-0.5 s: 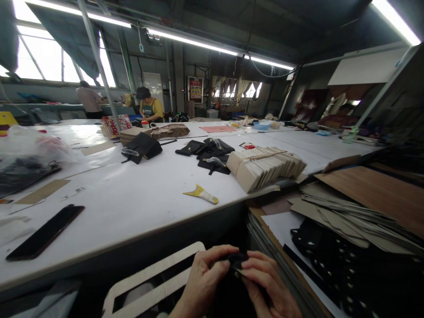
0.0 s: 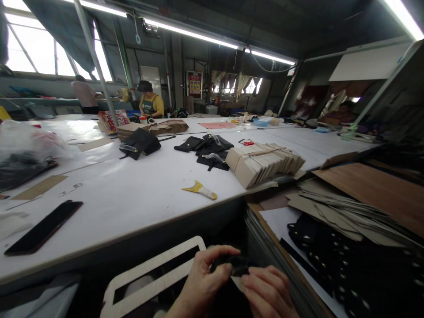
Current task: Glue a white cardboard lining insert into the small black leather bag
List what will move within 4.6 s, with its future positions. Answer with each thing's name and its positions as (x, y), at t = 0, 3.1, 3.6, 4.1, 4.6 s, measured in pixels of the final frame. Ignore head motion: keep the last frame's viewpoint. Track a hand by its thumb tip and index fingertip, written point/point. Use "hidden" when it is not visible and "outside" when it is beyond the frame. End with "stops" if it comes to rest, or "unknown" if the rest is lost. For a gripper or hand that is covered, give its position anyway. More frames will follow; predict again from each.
small black leather bag: (233, 287) (245, 300) (243, 291) (244, 293) (248, 300)
left hand: (231, 267)/(239, 256) (236, 255)/(247, 255) (231, 250)/(249, 253) (256, 282)/(250, 255) (237, 261)/(241, 253)
right hand: (253, 293)/(240, 290) (254, 292)/(252, 298) (252, 268)/(250, 264) (253, 270)/(249, 266) (270, 272)/(264, 266)

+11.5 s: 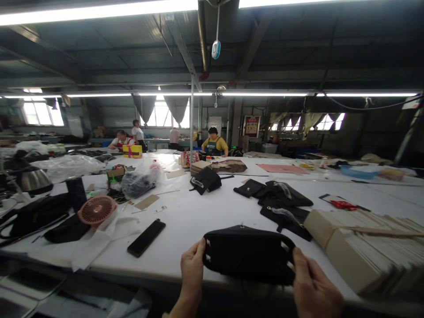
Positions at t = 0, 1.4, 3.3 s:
small black leather bag: (248, 255) (232, 230) (228, 231)
left hand: (207, 237)/(211, 243) (202, 207)/(209, 217) (217, 256)/(192, 210)
right hand: (298, 250)/(294, 257) (255, 208)/(249, 205) (257, 225)/(252, 222)

